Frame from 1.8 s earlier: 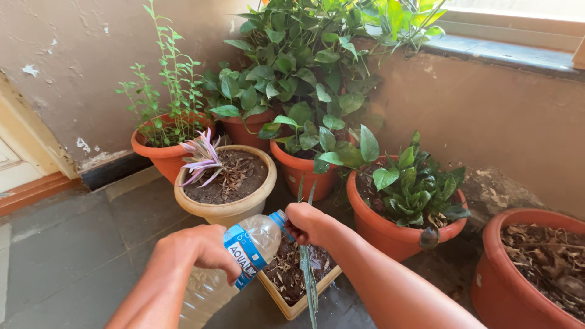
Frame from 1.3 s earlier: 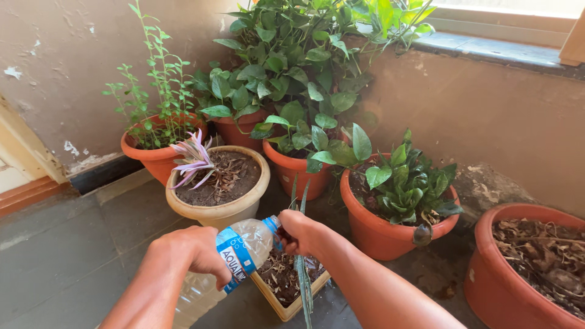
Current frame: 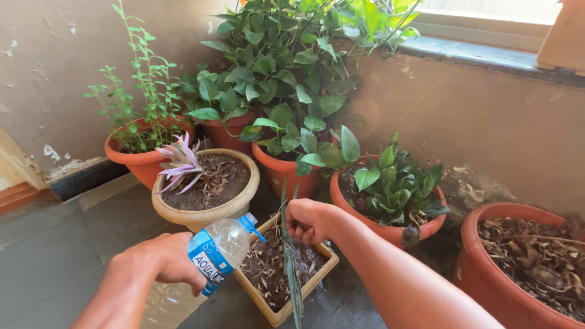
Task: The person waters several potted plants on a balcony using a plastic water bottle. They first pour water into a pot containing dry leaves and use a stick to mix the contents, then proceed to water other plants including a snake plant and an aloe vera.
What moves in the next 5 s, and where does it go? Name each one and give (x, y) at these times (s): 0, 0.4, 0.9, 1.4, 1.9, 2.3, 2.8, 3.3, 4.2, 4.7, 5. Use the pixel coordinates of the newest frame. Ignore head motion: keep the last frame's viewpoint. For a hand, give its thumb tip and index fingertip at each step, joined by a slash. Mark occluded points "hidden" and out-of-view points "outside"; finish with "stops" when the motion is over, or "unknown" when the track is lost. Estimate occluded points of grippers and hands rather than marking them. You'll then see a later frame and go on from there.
clear plastic water bottle with blue label: (190, 282) (187, 286) (186, 283) (193, 285) (193, 285) (191, 297) (195, 290) (186, 290) (184, 300) stops
left hand: (194, 295)/(196, 274) (190, 298)/(186, 279) (189, 298)/(186, 282) (194, 300)/(192, 281) (195, 302)/(191, 281) (192, 314)/(186, 290) (195, 305)/(198, 283) (189, 303)/(190, 280) (187, 314)/(190, 295) (190, 313)/(188, 290) (193, 313)/(192, 291)
right hand: (290, 223)/(293, 228) (281, 234)/(281, 245) (282, 226)/(281, 238) (274, 214)/(270, 222) (263, 228)/(259, 236) (260, 239)/(251, 247) (278, 216)/(282, 217) (280, 204)/(275, 212) (257, 226)/(254, 234) stops

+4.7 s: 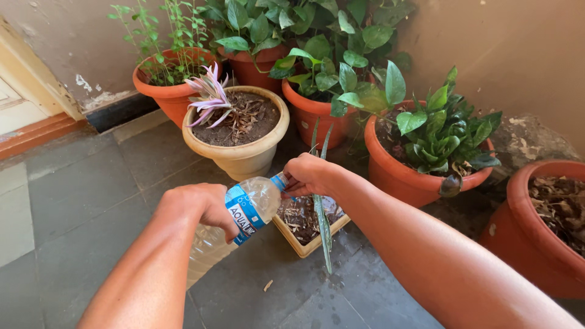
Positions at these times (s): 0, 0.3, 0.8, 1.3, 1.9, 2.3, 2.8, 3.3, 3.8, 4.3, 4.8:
clear plastic water bottle with blue label: (222, 230) (222, 229) (221, 234) (224, 231) (224, 233) (225, 233) (225, 233) (221, 234) (223, 233) (223, 233) (236, 236)
left hand: (225, 242)/(222, 223) (228, 243)/(225, 224) (224, 245)/(225, 230) (228, 243)/(228, 227) (224, 246)/(220, 229) (225, 249)/(218, 230) (225, 249)/(218, 230) (220, 246)/(218, 229) (222, 247)/(217, 229) (226, 247)/(221, 230) (238, 246)/(228, 227)
right hand: (285, 174)/(281, 182) (284, 173)/(281, 179) (301, 174)/(298, 172) (294, 175)/(290, 152) (290, 178)/(289, 180) (288, 183)/(284, 188) (288, 185)/(284, 191) (304, 182)/(299, 192) (305, 186)/(299, 193) (299, 170)/(293, 174) (292, 174)/(288, 179)

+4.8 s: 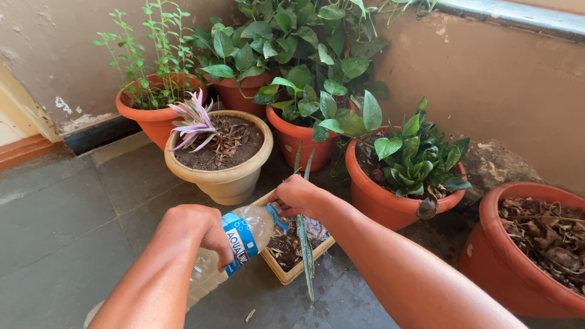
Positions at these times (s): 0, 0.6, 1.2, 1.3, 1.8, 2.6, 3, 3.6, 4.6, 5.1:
clear plastic water bottle with blue label: (216, 259) (227, 237) (212, 248) (213, 249) (201, 249) (155, 217) (152, 192) (144, 177) (171, 172) (161, 177)
left hand: (217, 269)/(208, 249) (230, 251)/(220, 233) (218, 255)/(214, 239) (218, 255)/(213, 241) (209, 258)/(210, 243) (168, 215)/(173, 203) (166, 183)/(150, 180) (162, 155)/(152, 159) (185, 159)/(175, 162) (172, 168)/(165, 168)
right hand: (275, 194)/(270, 199) (300, 174)/(291, 178) (298, 187)/(294, 189) (296, 199)/(293, 196) (279, 184)/(279, 181) (221, 129)/(224, 134) (210, 105)/(208, 109) (196, 96)/(191, 99) (235, 122)/(229, 122) (248, 131)/(242, 130)

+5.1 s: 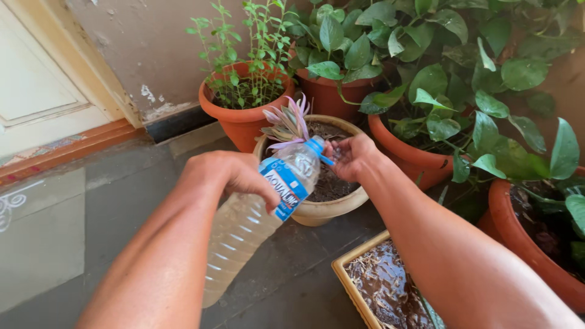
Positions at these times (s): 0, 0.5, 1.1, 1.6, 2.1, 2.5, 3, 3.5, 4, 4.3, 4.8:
clear plastic water bottle with blue label: (253, 218) (250, 213) (245, 215) (246, 211) (255, 205) (259, 205) (249, 202) (254, 203) (252, 203) (245, 199) (244, 200)
left hand: (270, 213)/(255, 199) (266, 208)/(245, 191) (260, 209)/(242, 191) (259, 208)/(241, 189) (268, 207)/(250, 184) (275, 204)/(255, 186) (264, 197)/(248, 180) (271, 201)/(245, 182) (270, 201)/(247, 183) (264, 198)/(250, 184) (257, 202)/(242, 188)
right hand: (340, 143)/(334, 142) (323, 130)/(318, 131) (321, 135)/(312, 142) (315, 150)/(309, 153) (318, 149)/(308, 148) (326, 139)/(317, 138) (339, 114)/(330, 119) (322, 132)/(313, 134) (321, 138)/(314, 137) (337, 110)/(319, 117) (314, 127)/(306, 133)

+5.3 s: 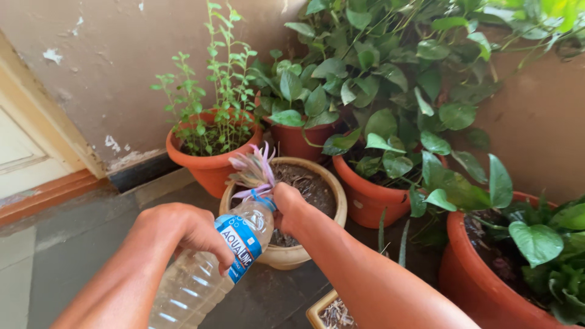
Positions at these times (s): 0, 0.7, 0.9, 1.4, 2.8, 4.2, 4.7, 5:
clear plastic water bottle with blue label: (207, 272) (203, 276) (213, 278) (245, 278) (212, 229) (218, 247) stops
left hand: (221, 275)/(206, 257) (217, 280)/(203, 260) (227, 284)/(217, 263) (262, 280)/(242, 256) (215, 230)/(207, 228) (243, 238)/(228, 227) (240, 245)/(217, 224) (239, 248)/(218, 226)
right hand: (268, 195)/(255, 193) (260, 198)/(250, 198) (270, 204)/(263, 202) (298, 200)/(291, 202) (296, 141)/(295, 149) (289, 170)/(285, 173) (291, 178)/(289, 180) (290, 182)/(290, 183)

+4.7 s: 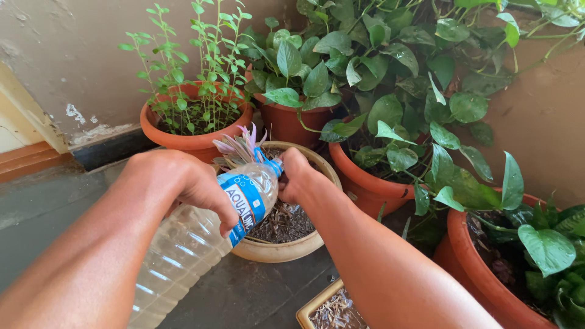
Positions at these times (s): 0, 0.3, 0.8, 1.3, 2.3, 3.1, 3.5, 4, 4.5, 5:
clear plastic water bottle with blue label: (199, 238) (195, 240) (196, 243) (176, 240) (174, 256) (189, 262) (192, 264) (202, 265) (205, 266) (190, 268)
left hand: (221, 237)/(194, 208) (220, 240)/(195, 210) (220, 245)/(201, 215) (206, 234)/(197, 219) (198, 251)/(188, 232) (211, 261)/(201, 240) (211, 267)/(200, 242) (221, 269)/(206, 239) (222, 271)/(207, 239) (214, 268)/(202, 246)
right hand: (279, 159)/(278, 162) (278, 163)/(279, 164) (274, 166)/(275, 169) (302, 119)/(296, 121) (263, 157)/(259, 167) (276, 162)/(275, 167) (275, 170)/(273, 176) (275, 180)/(275, 184) (275, 184)/(276, 187) (284, 174)/(282, 181)

